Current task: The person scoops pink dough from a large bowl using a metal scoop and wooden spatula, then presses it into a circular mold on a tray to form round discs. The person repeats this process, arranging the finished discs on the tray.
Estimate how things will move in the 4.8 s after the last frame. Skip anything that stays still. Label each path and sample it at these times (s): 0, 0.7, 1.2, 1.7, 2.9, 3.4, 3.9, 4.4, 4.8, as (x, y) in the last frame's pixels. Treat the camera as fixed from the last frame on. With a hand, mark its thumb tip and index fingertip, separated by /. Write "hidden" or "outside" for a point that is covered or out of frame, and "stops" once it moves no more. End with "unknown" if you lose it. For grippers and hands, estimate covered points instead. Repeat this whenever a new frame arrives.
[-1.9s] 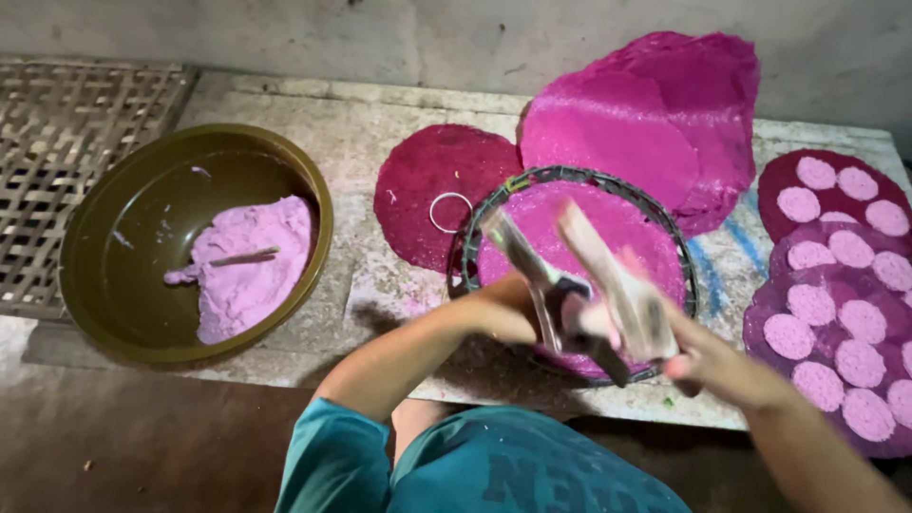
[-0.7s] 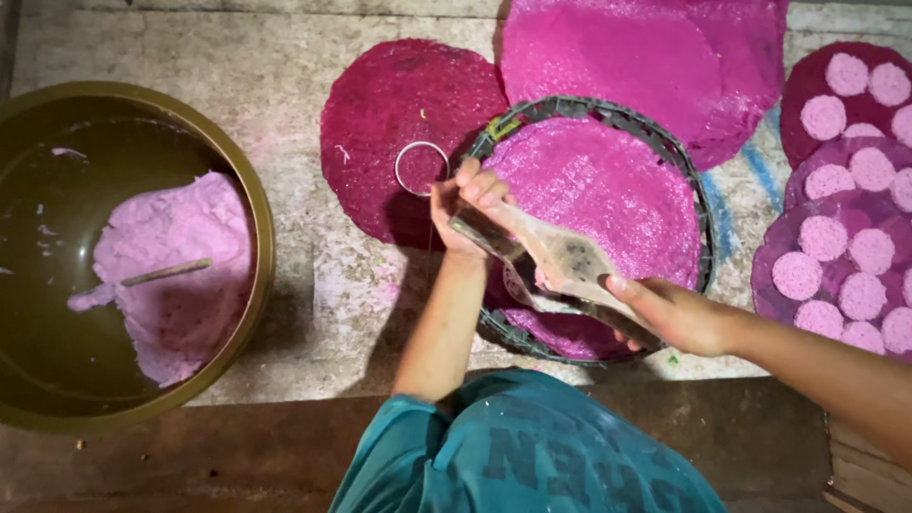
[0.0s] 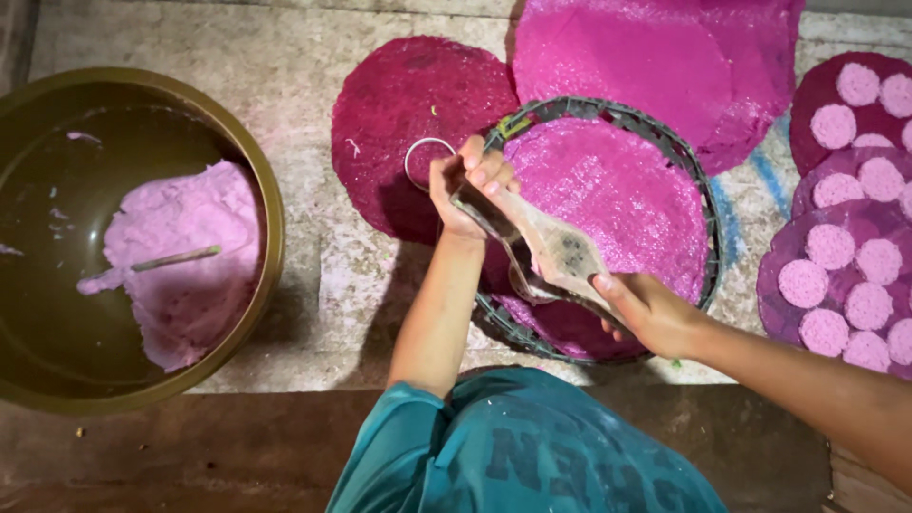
wooden press with brass barrel: (522, 264) (534, 239) (664, 257) (687, 263) (521, 231) (511, 217) (514, 211) (540, 197) (694, 242)
wooden-handled plunger with white piston: (564, 254) (581, 242) (736, 284) (752, 284) (547, 212) (532, 197) (535, 190) (570, 195) (729, 242)
white ring mold with small tab: (533, 279) (533, 279) (535, 281) (522, 215) (521, 233) stops
left hand: (448, 160)/(468, 169) (468, 149)/(491, 155) (543, 319)/(522, 233) (532, 240)/(501, 173) (438, 155)/(452, 171) (424, 128)/(441, 147) (429, 122)/(451, 139) (491, 188)/(485, 149) (509, 261)/(526, 184)
right hand: (602, 279)/(602, 315) (616, 265)/(607, 279) (738, 362)/(679, 309) (744, 357)/(690, 316) (581, 221)/(602, 256) (564, 211)/(574, 231) (577, 197)/(591, 227) (610, 223)/(588, 236) (738, 297)/(678, 295)

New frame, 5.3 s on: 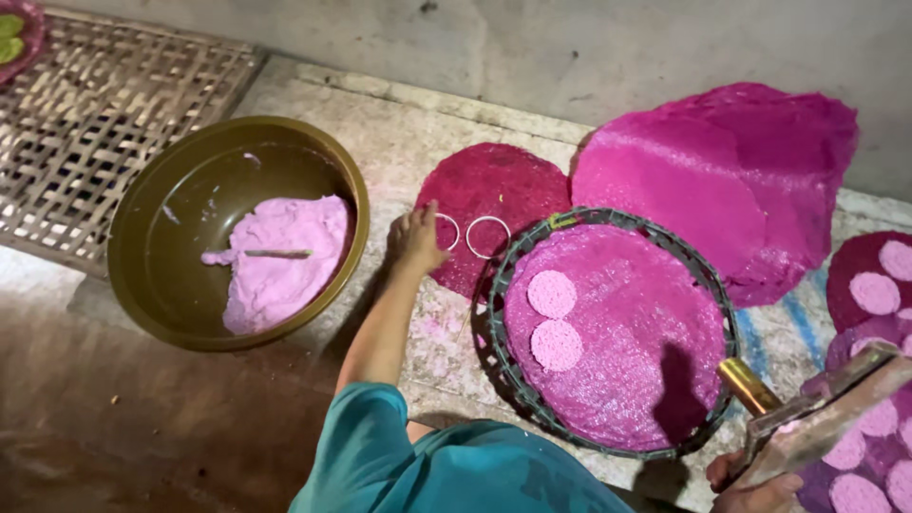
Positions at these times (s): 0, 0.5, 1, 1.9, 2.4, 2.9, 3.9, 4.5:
wooden press with brass barrel: (777, 413) (769, 409) (752, 421) (175, 429) (105, 308) (47, 249) (85, 260) (135, 256)
wooden-handled plunger with white piston: (812, 435) (806, 424) (792, 426) (136, 448) (132, 254) (53, 177) (139, 196) (177, 203)
thin wooden spatula: (278, 254) (278, 254) (278, 254) (278, 254) (252, 246) (229, 240) (243, 267) (185, 263)
white ring mold: (487, 237) (509, 230) (597, 267) (587, 238) stops
left hand: (453, 256)/(438, 200) (501, 249)/(501, 243) (605, 317)/(633, 286) (202, 416)/(254, 387) (87, 319)/(136, 309) (77, 233)/(52, 209) (120, 277)/(102, 204) (159, 253)/(165, 221)
right hand: (793, 479)/(727, 465) (804, 476)/(741, 437) (760, 465)/(718, 465) (110, 459)/(182, 455) (186, 236)/(155, 220) (206, 248)/(211, 240) (225, 266)/(244, 274) (168, 297)/(166, 258)

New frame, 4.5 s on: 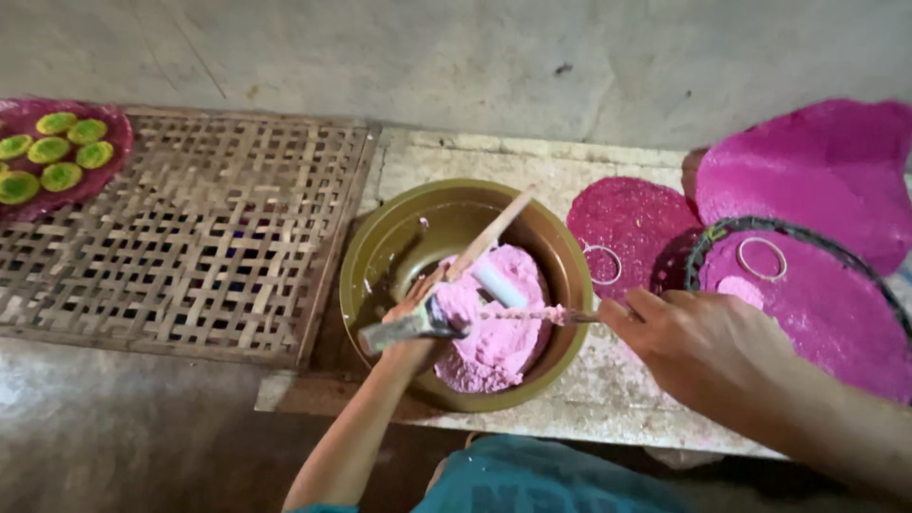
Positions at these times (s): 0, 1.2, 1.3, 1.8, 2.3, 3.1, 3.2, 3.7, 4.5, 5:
wooden press with brass barrel: (439, 316) (497, 311) (495, 317) (442, 264) (445, 254) (724, 372) (777, 368) outside outside outside
wooden-handled plunger with white piston: (477, 261) (554, 258) (549, 265) (472, 184) (453, 178) outside outside outside outside outside
thin wooden spatula: (542, 313) (616, 333) (594, 327) (503, 300) (500, 290) (497, 333) stops
white ring mold: (762, 258) (762, 258) (762, 258) (762, 258) (762, 258) (762, 258) (762, 258) (762, 258) (762, 258) (766, 306)
round dark basket tray with pink liner: (805, 313) (805, 313) (805, 313) (805, 313) (805, 313) (805, 313) (805, 313) (805, 313) (877, 334) outside
left hand: (471, 310)/(458, 280) (511, 317)/(506, 261) (510, 306)/(513, 258) (460, 244)/(436, 205) (442, 239)/(413, 181) (756, 395)/(759, 370) (814, 413)/(818, 385) outside (750, 314)/(732, 285) (786, 326)/(789, 321)
right hand: (640, 338)/(598, 305) (571, 335)/(565, 314) (565, 337)/(562, 320) (517, 325)/(511, 295) (510, 309)/(508, 284) outside outside outside outside outside

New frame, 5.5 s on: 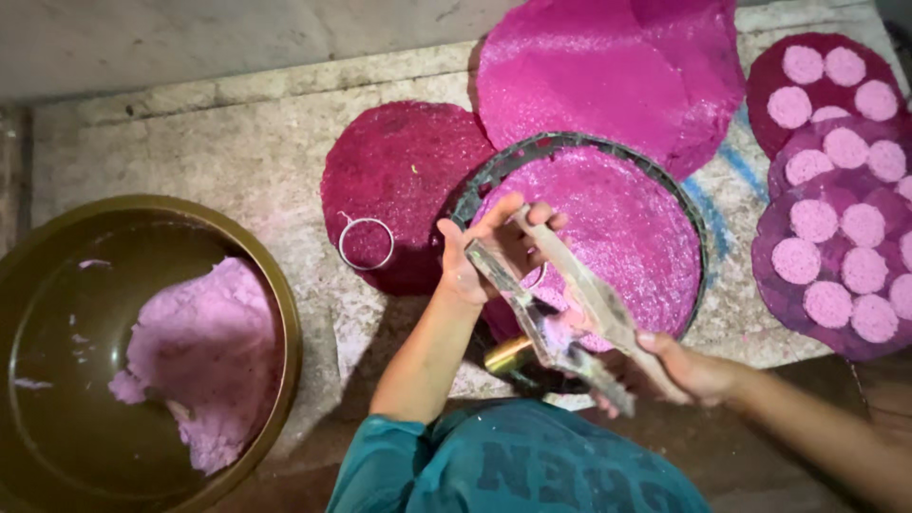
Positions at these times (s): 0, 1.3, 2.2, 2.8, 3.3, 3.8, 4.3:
wooden press with brass barrel: (542, 328) (510, 253) (536, 233) (668, 240) (574, 253) (530, 216) (545, 200)
wooden-handled plunger with white piston: (598, 302) (538, 236) (575, 232) (723, 249) (611, 233) (554, 195) (560, 178)
white ring mold: (522, 268) (522, 268) (522, 268) (536, 244) (545, 223) stops
left hand: (450, 221)/(521, 188) (424, 158)/(446, 168) (476, 174)/(505, 159) (530, 271)/(525, 197) (540, 156)/(564, 134) (462, 130)/(474, 147) (476, 114)/(484, 131)
right hand: (642, 328)/(594, 366) (572, 263)/(587, 300) (614, 267)/(593, 279) (751, 297)/(684, 284) (652, 256)/(634, 304) (592, 205)/(606, 249) (596, 193)/(603, 220)

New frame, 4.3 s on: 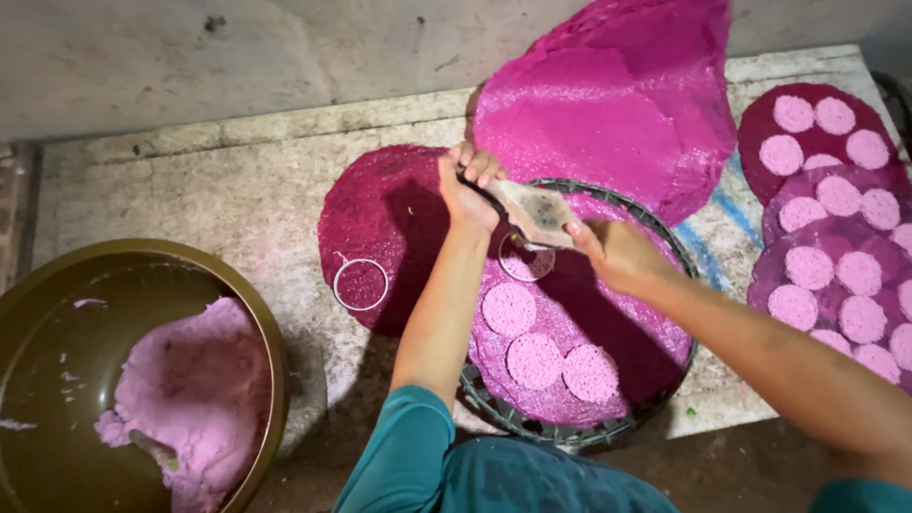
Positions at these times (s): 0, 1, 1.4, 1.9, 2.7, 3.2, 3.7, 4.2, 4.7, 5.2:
wooden press with brass barrel: (524, 232) (532, 236) (576, 211) (706, 312) outside outside outside outside outside outside
wooden-handled plunger with white piston: (539, 211) (558, 215) (599, 201) (742, 310) outside outside outside outside outside outside
thin wooden spatula: (154, 450) (154, 450) (154, 450) (154, 450) (154, 450) (154, 450) (154, 450) (127, 364) outside outside
white ring mold: (526, 255) (526, 255) (523, 253) (524, 242) (583, 188) stops
left hand: (455, 150)/(463, 166) (476, 174)/(492, 173) (496, 236)/(480, 216) (547, 272)/(516, 203) outside outside outside outside outside outside
right hand: (574, 226)/(583, 251) (594, 228)/(606, 263) (628, 228)/(612, 261) (743, 359)/(688, 359) outside/(693, 499) outside (59, 424)/(23, 385) (158, 394)/(169, 371) (31, 396)/(60, 366) (22, 375)/outside

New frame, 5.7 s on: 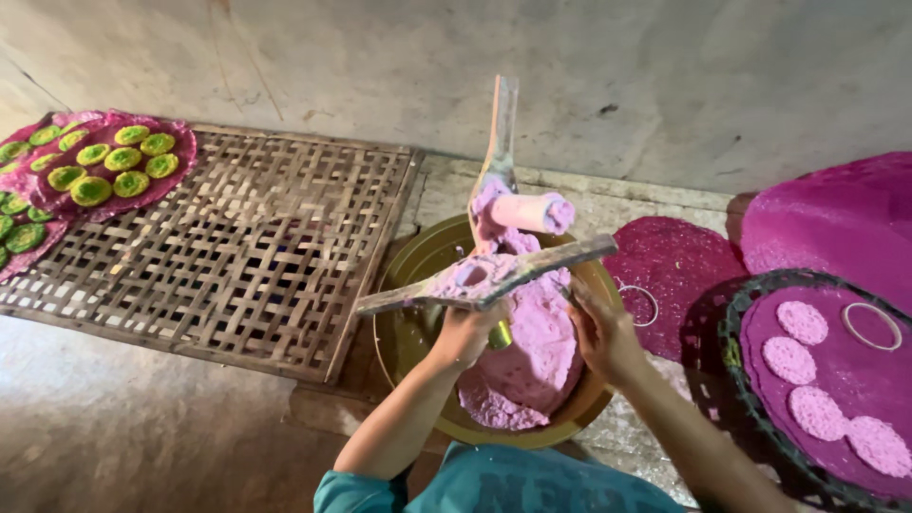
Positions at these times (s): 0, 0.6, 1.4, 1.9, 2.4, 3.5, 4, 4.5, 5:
wooden press with brass barrel: (479, 284) (507, 286) (482, 322) (448, 299) (448, 273) (494, 320) (485, 325) (474, 316) (473, 334)
wooden-handled plunger with white piston: (506, 207) (552, 204) (532, 290) (487, 234) (467, 207) (548, 259) (539, 288) (524, 270) (531, 259)
thin wooden spatula: (567, 294) (565, 262) (598, 336) (484, 283) (507, 304) (485, 290) (591, 332) (602, 335) (544, 356)
left hand: (504, 307)/(503, 299) (527, 318)/(530, 304) (494, 333)/(502, 283) (480, 295)/(474, 273) (459, 266)/(431, 232) (505, 305)/(505, 277) (506, 330)/(502, 285) (484, 307)/(478, 274) (491, 353)/(502, 332)
right hand: (572, 309)/(570, 278) (589, 291)/(584, 262) (552, 341)/(534, 315) (545, 339)/(511, 291) (541, 346)/(527, 313) (540, 293)/(545, 301) (534, 339)/(528, 322) (536, 333)/(534, 319) (578, 301)/(542, 278)

